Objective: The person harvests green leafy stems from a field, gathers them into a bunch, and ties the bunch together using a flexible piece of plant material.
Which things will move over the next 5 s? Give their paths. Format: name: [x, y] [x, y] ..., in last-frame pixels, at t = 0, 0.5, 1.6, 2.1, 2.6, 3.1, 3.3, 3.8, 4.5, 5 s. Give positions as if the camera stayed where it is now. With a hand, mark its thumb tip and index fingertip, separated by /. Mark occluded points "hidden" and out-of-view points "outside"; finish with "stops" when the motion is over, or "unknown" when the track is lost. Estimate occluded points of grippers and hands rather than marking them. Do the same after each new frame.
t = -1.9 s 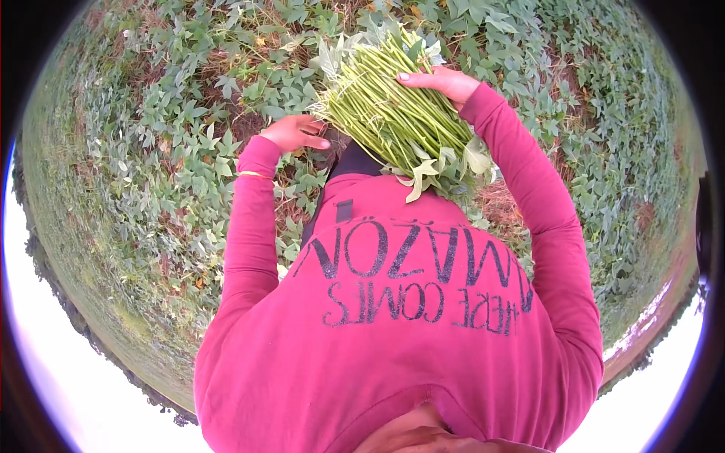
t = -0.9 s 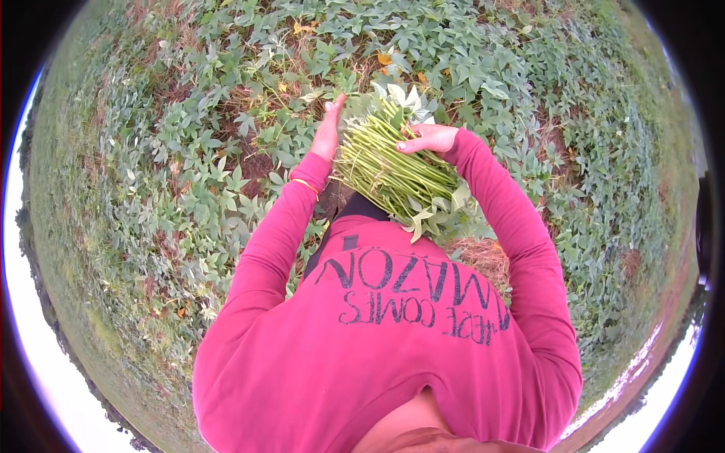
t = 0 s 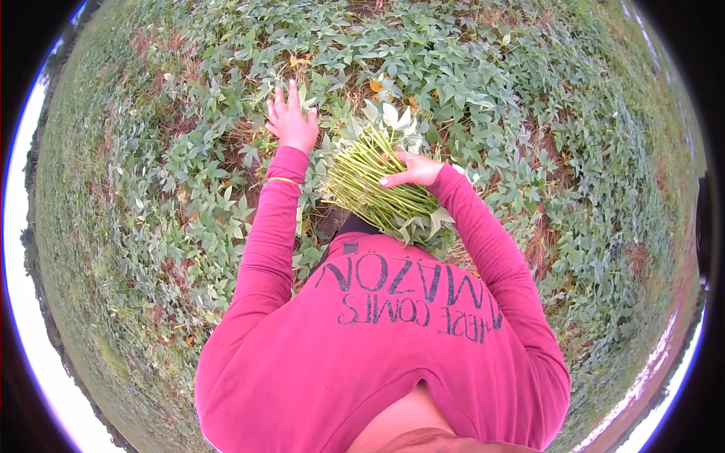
bunch of green leafy stems: [383, 183] [382, 193] [368, 179] [357, 182] [364, 176] [363, 176] [362, 179] [362, 184] [378, 184] [372, 188]
left hand: [310, 108]/[296, 87] [366, 143]/[363, 138] [272, 98]/[276, 95] [341, 143]/[336, 136] [351, 129]/[348, 124] [236, 88]/[221, 96] [327, 121]/[319, 146] [386, 152]/[344, 144] [376, 200]/[380, 190] [375, 205]/[379, 191]
right hand: [381, 183]/[372, 165] [374, 180]/[376, 170] [374, 197]/[381, 145] [368, 198]/[367, 154] [370, 192]/[375, 145] [376, 196]/[380, 156] [376, 202]/[374, 162] [371, 205]/[367, 167] [402, 183]/[396, 177] [351, 160]/[342, 158]

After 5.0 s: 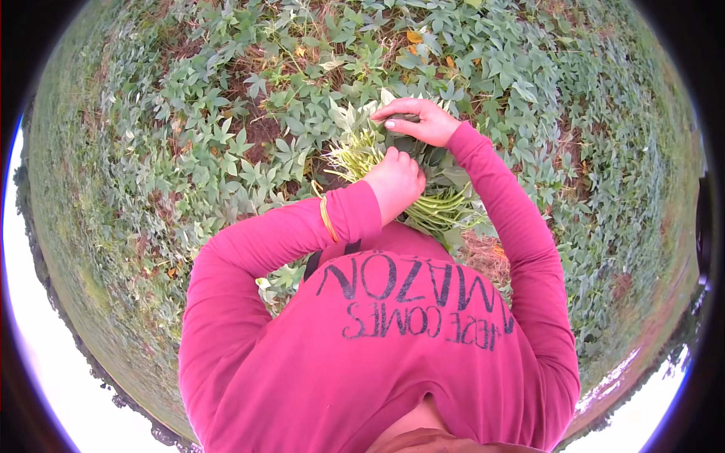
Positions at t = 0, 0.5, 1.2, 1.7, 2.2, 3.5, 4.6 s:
bunch of green leafy stems: [406, 168] [414, 174] [410, 177] [403, 184] [432, 190] [402, 174] [405, 185]
left hand: [404, 187]/[412, 172] [406, 173]/[417, 164] [382, 195]/[410, 160] [431, 201]/[426, 181] [389, 204]/[414, 197] [348, 135]/[375, 133] [393, 96]/[387, 94]
right hand: [388, 130]/[376, 123] [426, 162]/[414, 153] [416, 153]/[404, 149] [340, 139]/[341, 149] [399, 132]/[407, 147] [390, 171]/[391, 118] [404, 207]/[406, 135]

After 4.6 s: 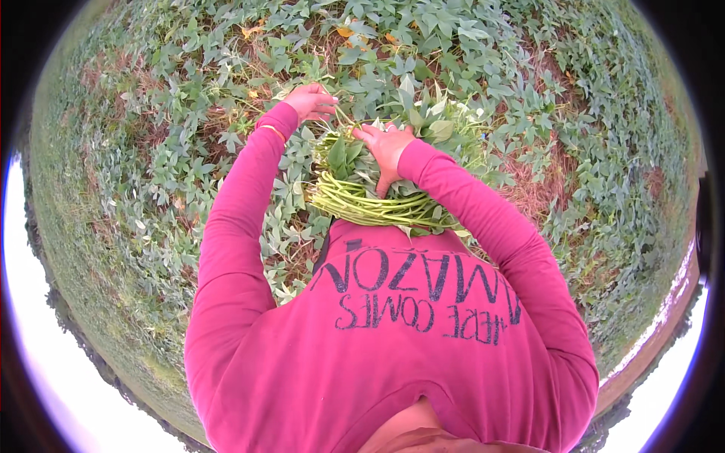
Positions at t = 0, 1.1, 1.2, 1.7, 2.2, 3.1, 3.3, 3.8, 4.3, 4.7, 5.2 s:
bunch of green leafy stems: [383, 176] [386, 177] [384, 180] [380, 173] [383, 159] [384, 162] [391, 158] [400, 151] [392, 159] [398, 159] [400, 161]
left hand: [336, 99]/[331, 100] [343, 151]/[346, 144] [340, 151]/[338, 153] [334, 155]/[344, 147] [334, 155]/[362, 128] [350, 155]/[371, 127] [341, 151]/[367, 125] [350, 141]/[373, 117] [345, 152]/[376, 126] [341, 164]/[380, 143] [337, 159]/[373, 136]
right hand: [386, 197]/[359, 129] [382, 194]/[356, 135] [381, 195]/[355, 135] [376, 189]/[351, 133] [416, 177]/[400, 165] [385, 183]/[376, 175] [410, 200]/[404, 177] [398, 195]/[402, 189] [403, 161]/[384, 116] [427, 178]/[403, 133] [418, 200]/[422, 179]

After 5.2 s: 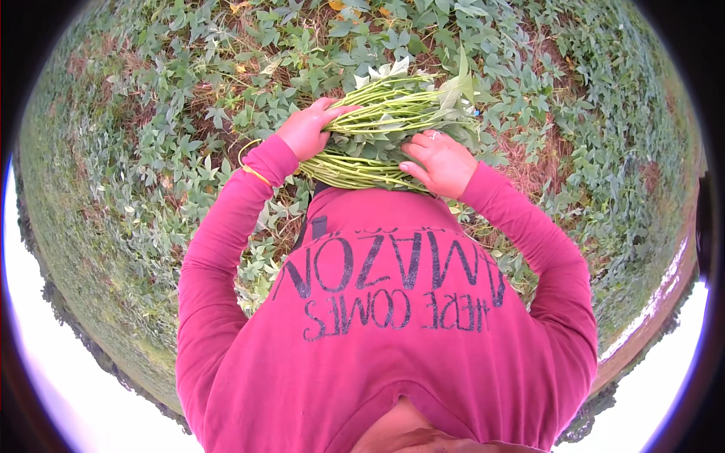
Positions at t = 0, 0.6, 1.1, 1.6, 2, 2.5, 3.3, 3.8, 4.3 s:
bunch of green leafy stems: [387, 134] [393, 139] [370, 162] [350, 156] [382, 145] [379, 146] [377, 117] [387, 76] [367, 141]
left hand: [322, 132]/[360, 108] [331, 145]/[378, 127] [322, 169]/[339, 136] [335, 134]/[318, 94] [364, 150]/[354, 108] [369, 163]/[365, 112] [349, 114]/[365, 112] [365, 108]/[349, 30] [348, 178]/[368, 117]
right hand: [406, 174]/[410, 153] [358, 69]/[357, 61] [389, 190]/[354, 114] [371, 159]/[326, 106] [364, 133]/[346, 107] [374, 144]/[348, 106] [377, 107]/[370, 91] [397, 90]/[381, 5] [374, 166]/[355, 147]

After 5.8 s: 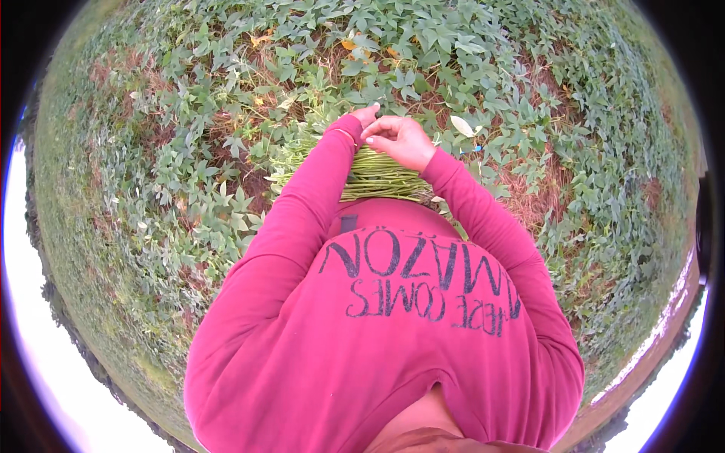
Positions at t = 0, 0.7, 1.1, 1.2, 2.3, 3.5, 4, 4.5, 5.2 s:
bunch of green leafy stems: [368, 172] [367, 172] [369, 166] [367, 164] [373, 168] [369, 167] [348, 167] [369, 171] [379, 156]
yellow rubber band: hidden [348, 139] [357, 135] [365, 126] [373, 137] [374, 122] [371, 190] [396, 171] [403, 171]
left hand: [380, 105]/[387, 126] [383, 103]/[390, 116] [388, 100]/[393, 112] [393, 101]/[399, 113] [404, 110]/[400, 119] [418, 113]/[419, 126] [422, 129]/[415, 136] [404, 147]/[397, 149] [406, 135]/[400, 143]
right hand: [370, 144]/[367, 135] [357, 137]/[359, 134] [364, 136]/[365, 136] [382, 127]/[379, 128] [390, 147]/[387, 144] [385, 124]/[377, 123] [407, 192]/[396, 168] [419, 191]/[426, 131] [413, 190]/[461, 144]

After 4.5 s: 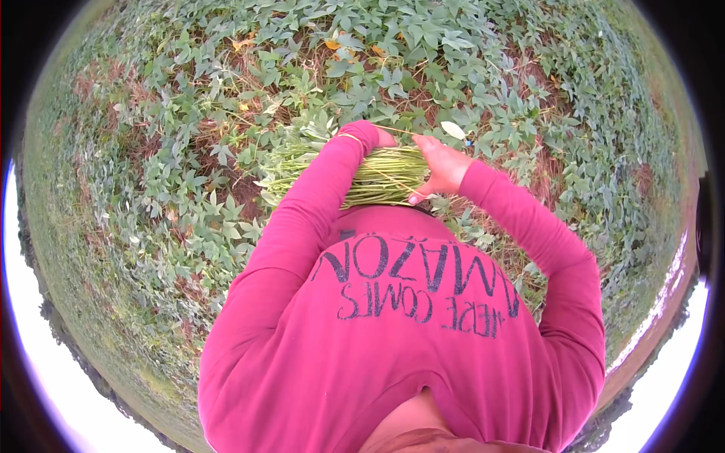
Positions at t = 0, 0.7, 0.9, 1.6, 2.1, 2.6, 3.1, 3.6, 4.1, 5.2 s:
bunch of green leafy stems: [362, 176] [372, 160] [364, 163] [376, 163] [383, 142] [323, 154] [361, 136] [356, 134] [365, 112] [435, 98]
yellow rubber band: [391, 178] [397, 177] [388, 172] [372, 176] [353, 162] [336, 206] [366, 151] [364, 142] [369, 129] [446, 116]
left hand: [397, 151]/[390, 152] [398, 138]/[392, 146] [392, 133]/[388, 143] [404, 137]/[403, 145] [402, 95]/[409, 106] [240, 82]/[258, 54] [174, 166]/[167, 146] [352, 135]/[314, 91] [340, 106]/[342, 88] [430, 102]/[414, 81]
right hand: [414, 199]/[419, 136] [407, 195]/[455, 148] [410, 184]/[447, 127] [408, 169]/[414, 147] [390, 201]/[386, 189] [368, 119]/[347, 102] [400, 114]/[370, 110] [410, 101]/[372, 100] [392, 121]/[385, 94] [416, 173]/[431, 141]

